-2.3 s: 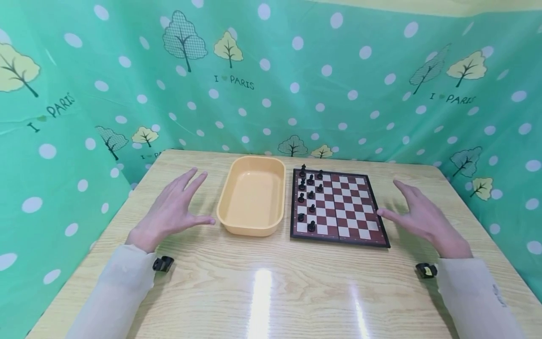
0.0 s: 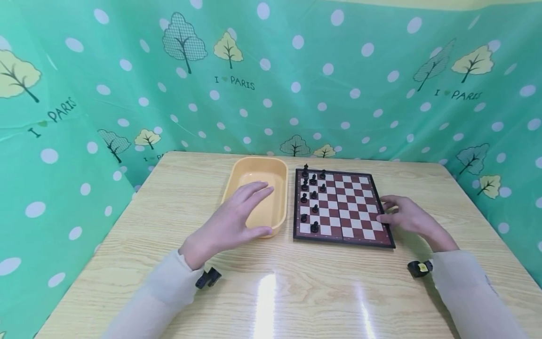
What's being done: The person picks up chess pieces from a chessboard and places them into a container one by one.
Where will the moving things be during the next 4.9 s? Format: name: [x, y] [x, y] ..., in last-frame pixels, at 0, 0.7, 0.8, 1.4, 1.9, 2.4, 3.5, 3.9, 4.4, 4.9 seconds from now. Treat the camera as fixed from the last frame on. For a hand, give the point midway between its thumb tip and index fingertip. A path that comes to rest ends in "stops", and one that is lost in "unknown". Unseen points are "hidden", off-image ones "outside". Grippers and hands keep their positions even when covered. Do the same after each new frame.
left hand: [269, 212] [309, 221] [313, 223] [314, 230] [305, 229] [310, 226] [316, 226] [316, 227] [317, 226] [310, 218]

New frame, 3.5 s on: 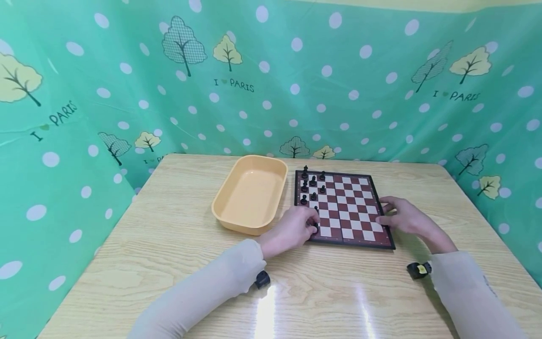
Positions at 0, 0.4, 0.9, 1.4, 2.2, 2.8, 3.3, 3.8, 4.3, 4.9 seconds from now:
black chess pawn: [314, 226] [315, 226] [315, 225] [309, 221] [285, 192] [271, 174] [274, 174] [274, 180] stops

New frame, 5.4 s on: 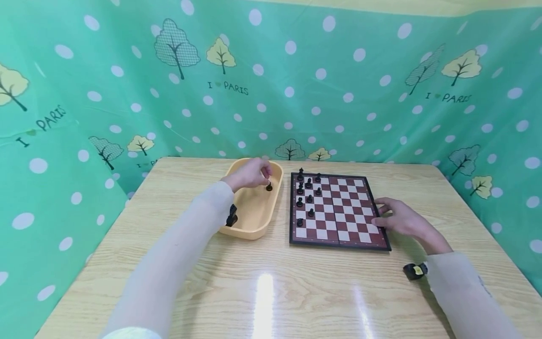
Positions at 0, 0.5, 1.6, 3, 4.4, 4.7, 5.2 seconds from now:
left hand: [266, 180] [266, 177] [274, 184] [291, 210] [299, 223] stops

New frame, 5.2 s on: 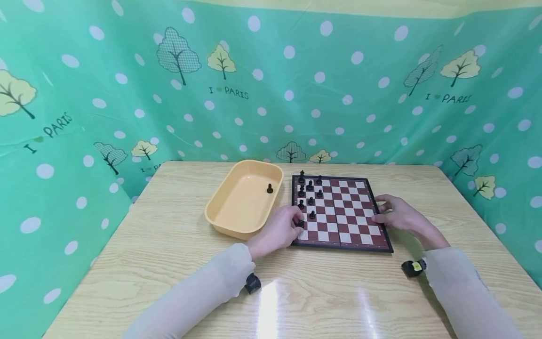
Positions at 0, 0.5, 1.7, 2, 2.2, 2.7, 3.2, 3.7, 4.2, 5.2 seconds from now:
black chess rook: [301, 223] [300, 223] [300, 222] [300, 222] [300, 221] [295, 214] [281, 194] [271, 178] [266, 172] [264, 183]
left hand: [299, 226] [300, 225] [299, 225] [299, 224] [299, 223] [294, 216] [281, 197] [269, 181] [265, 174] [259, 184]

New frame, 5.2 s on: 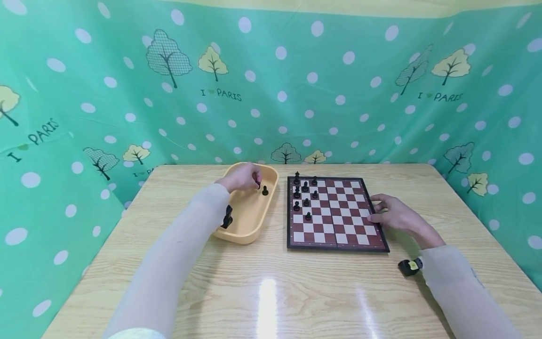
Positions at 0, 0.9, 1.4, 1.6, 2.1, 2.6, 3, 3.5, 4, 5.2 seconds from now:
left hand: [253, 186] [253, 191] [251, 187] [250, 185] [252, 183] [253, 181] [260, 185] [266, 190] [274, 196] [304, 217]

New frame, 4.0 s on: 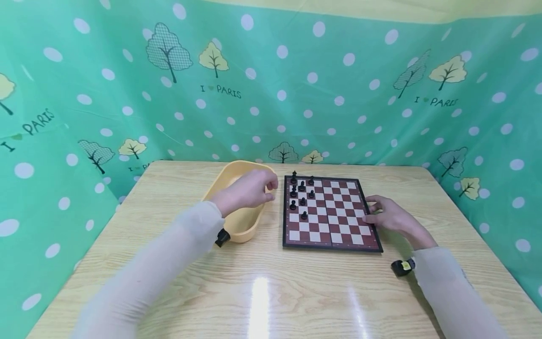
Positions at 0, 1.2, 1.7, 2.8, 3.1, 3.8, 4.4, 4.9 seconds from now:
left hand: [272, 194] [301, 216] [305, 218] [305, 216] [305, 216] [303, 218] [302, 216] [298, 212]

